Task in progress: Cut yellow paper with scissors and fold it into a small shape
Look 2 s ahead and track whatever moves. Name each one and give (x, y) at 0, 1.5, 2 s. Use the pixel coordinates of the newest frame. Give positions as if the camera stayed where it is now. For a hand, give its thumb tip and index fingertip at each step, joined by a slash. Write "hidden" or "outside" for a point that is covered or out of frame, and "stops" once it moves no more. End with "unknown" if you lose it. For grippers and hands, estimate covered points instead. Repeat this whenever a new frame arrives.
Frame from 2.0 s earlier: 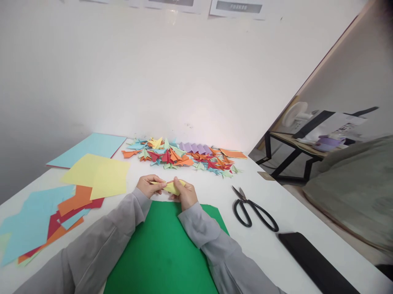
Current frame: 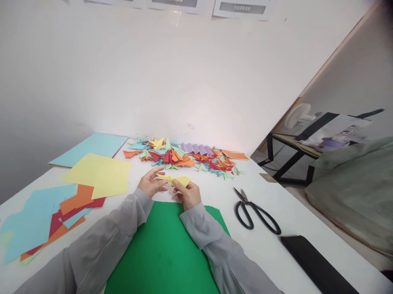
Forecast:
left hand: (167, 181)/(163, 170) (169, 184)/(167, 182) (169, 186)/(165, 180)
right hand: (173, 180)/(174, 181) (172, 184)/(178, 172) (169, 185)/(175, 182)

